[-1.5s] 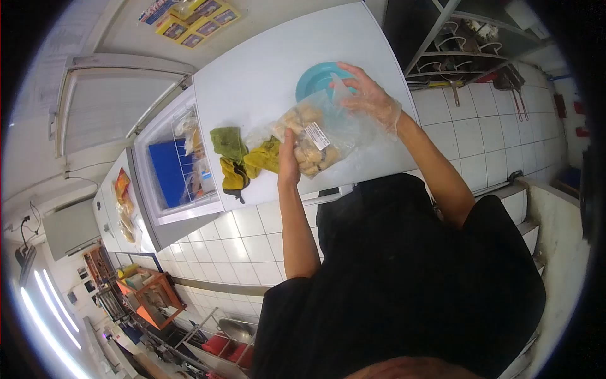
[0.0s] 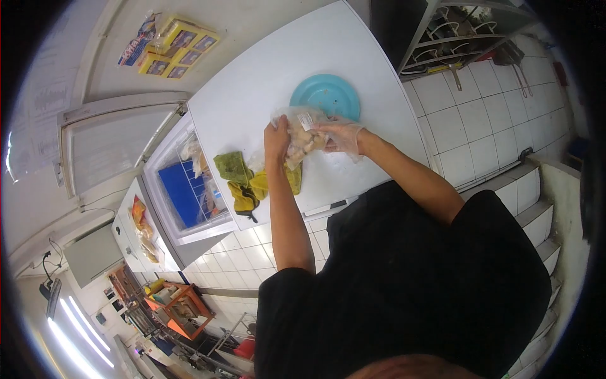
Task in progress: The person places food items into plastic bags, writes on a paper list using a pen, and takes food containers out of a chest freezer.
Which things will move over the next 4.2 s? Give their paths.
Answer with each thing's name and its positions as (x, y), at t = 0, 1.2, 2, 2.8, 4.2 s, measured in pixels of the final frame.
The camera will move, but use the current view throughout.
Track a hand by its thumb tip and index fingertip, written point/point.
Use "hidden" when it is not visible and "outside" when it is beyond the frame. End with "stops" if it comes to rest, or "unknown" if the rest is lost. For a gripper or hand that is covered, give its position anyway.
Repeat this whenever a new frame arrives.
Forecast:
clear plastic food bag: (301, 135) (323, 134) (320, 143) (311, 149) (301, 171)
left hand: (284, 116)/(288, 122) (304, 124)/(307, 126) (292, 135)/(305, 129) (306, 147)/(290, 137) (313, 189)/(301, 172)
right hand: (313, 125)/(314, 124) (320, 132)/(319, 129) (326, 118)/(322, 123) (323, 132)/(319, 132) (325, 179)/(319, 162)

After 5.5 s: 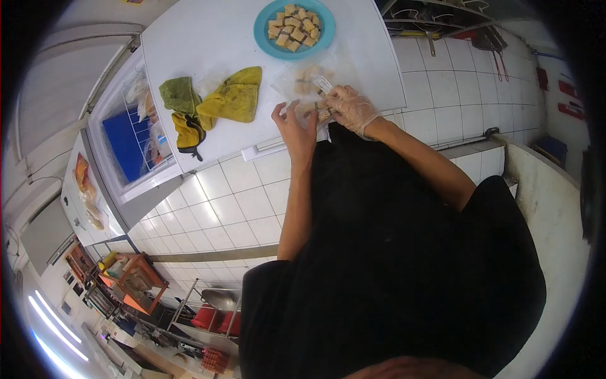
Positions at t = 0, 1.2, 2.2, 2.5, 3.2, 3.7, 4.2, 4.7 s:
clear plastic food bag: (312, 95) (314, 94) (300, 87) (280, 89) (277, 91) (276, 95) (270, 92) (280, 85)
handful of beige food rolls: hidden hidden hidden hidden (305, 19) (297, 19) (296, 29) (322, 89)
left hand: (313, 113)/(300, 100) (302, 114)/(302, 96) (288, 78)/(276, 69) (324, 85)/(307, 86) (313, 76)/(311, 71) (315, 93)/(318, 84) (305, 99)/(306, 97) (296, 95)/(295, 95)
right hand: (336, 114)/(328, 104) (319, 96)/(314, 77) (306, 31)/(291, 20) (304, 24)/(300, 14) (304, 18)/(303, 16) (295, 23)/(290, 11) (297, 37)/(294, 24) (326, 96)/(326, 85)

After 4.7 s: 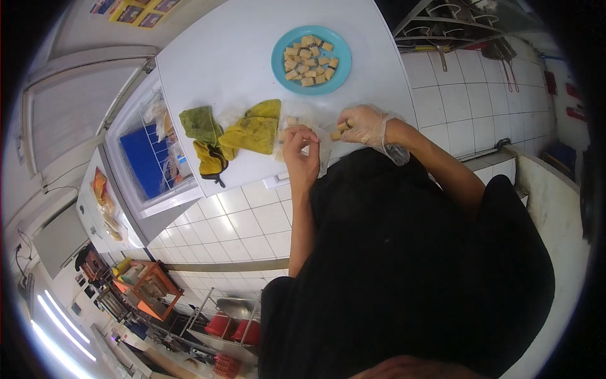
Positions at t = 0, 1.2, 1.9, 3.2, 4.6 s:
clear plastic food bag: (301, 128) (314, 149) (315, 153) (306, 146) (303, 149)
handful of beige food rolls: (340, 130) (321, 119) hidden hidden hidden
handful of beige food rolls: hidden (313, 75) (313, 75) (313, 70) (321, 110)
left hand: (316, 137)/(315, 138) (301, 134)/(305, 134) (305, 140)/(303, 135) (290, 152)/(293, 157) (290, 146)/(291, 151)
right hand: (344, 138)/(343, 125) (328, 135)/(320, 128) (319, 132)/(316, 123) (315, 74)/(309, 56) (305, 106)/(299, 103)

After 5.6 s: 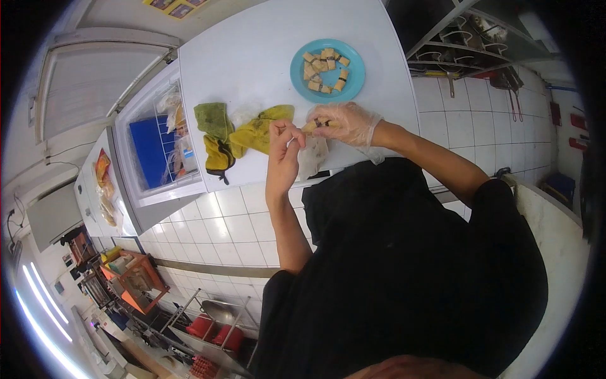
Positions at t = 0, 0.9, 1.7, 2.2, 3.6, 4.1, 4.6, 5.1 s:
clear plastic food bag: (312, 153) (317, 152) (308, 151) (307, 152) (305, 141) stops
handful of beige food rolls: (313, 74) (313, 74) (313, 74) (313, 74) (313, 74) (312, 72) (317, 79) (332, 71)
left hand: (300, 142)/(302, 146) (308, 139)/(310, 144) (297, 132)/(296, 137) (296, 134)/(295, 139) (281, 145)/(285, 142) (289, 146)/(294, 142) stops
right hand: (314, 132)/(309, 120) (313, 136)/(320, 126) (297, 127)/(305, 117) (303, 128)/(306, 126) (317, 96)/(316, 96) (316, 82)/(308, 72) (317, 83)/(312, 80) (332, 53)/(322, 63)

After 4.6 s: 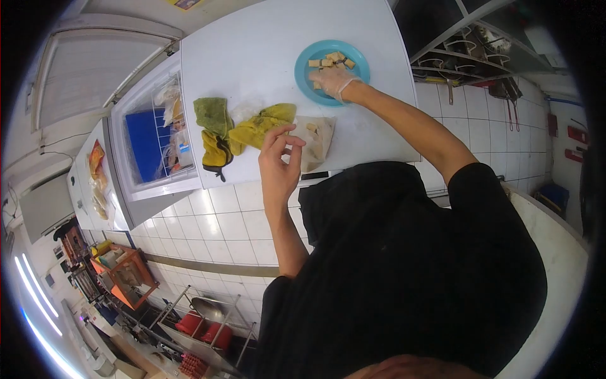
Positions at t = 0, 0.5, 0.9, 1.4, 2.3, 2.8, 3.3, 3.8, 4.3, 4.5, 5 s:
handful of beige food rolls: (322, 80) (339, 72) (336, 85) (318, 112) (315, 129) (317, 135) (321, 129) (325, 122) hidden hidden hidden
left hand: (297, 144)/(302, 141) (297, 145)/(302, 142) (301, 144)/(305, 142) (297, 145)/(301, 144) (297, 147)/(301, 145) (297, 149)/(300, 147) (301, 150)/(304, 150) stops
right hand: (321, 83)/(316, 80) (340, 54)/(330, 64) (331, 65)/(327, 70) (302, 110)/(305, 105) (302, 122)/(306, 128) (307, 132)/(312, 139) (311, 131)/(320, 134) (324, 122)/(314, 114) (318, 142)/(309, 134) (326, 89)/(320, 80) (331, 75)/(331, 62)

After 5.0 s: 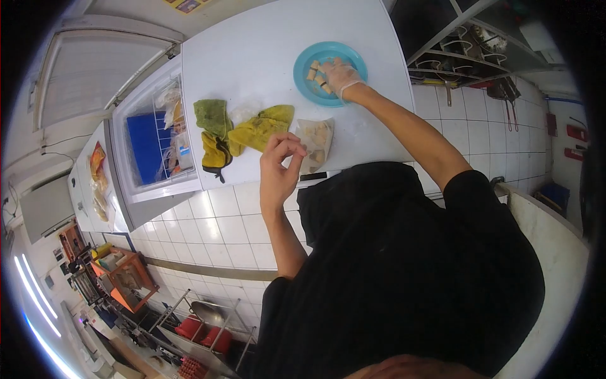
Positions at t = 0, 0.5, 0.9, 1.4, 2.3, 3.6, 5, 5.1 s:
clear plastic food bag: (315, 143) (316, 142) (317, 150) (316, 153) (315, 143) (314, 153) (258, 72) (258, 72)
handful of beige food rolls: (335, 65) (331, 71) (309, 129) hidden hidden hidden hidden hidden
handful of beige food rolls: (318, 78) (318, 78) (318, 78) (318, 78) (323, 75) (305, 136) hidden hidden
left hand: (301, 153)/(302, 151) (301, 152)/(302, 152) (302, 152)/(303, 151) (301, 151)/(302, 151) (298, 151)/(299, 150) (296, 153)/(298, 154) (212, 261)/(204, 255) (197, 274)/(192, 270)
right hand: (329, 76)/(328, 64) (327, 72)/(325, 73) (318, 137)/(307, 132) (317, 145)/(309, 133) (327, 81)/(322, 73) (316, 149)/(308, 147) (284, 38)/(281, 33) (295, 17)/(299, 15)

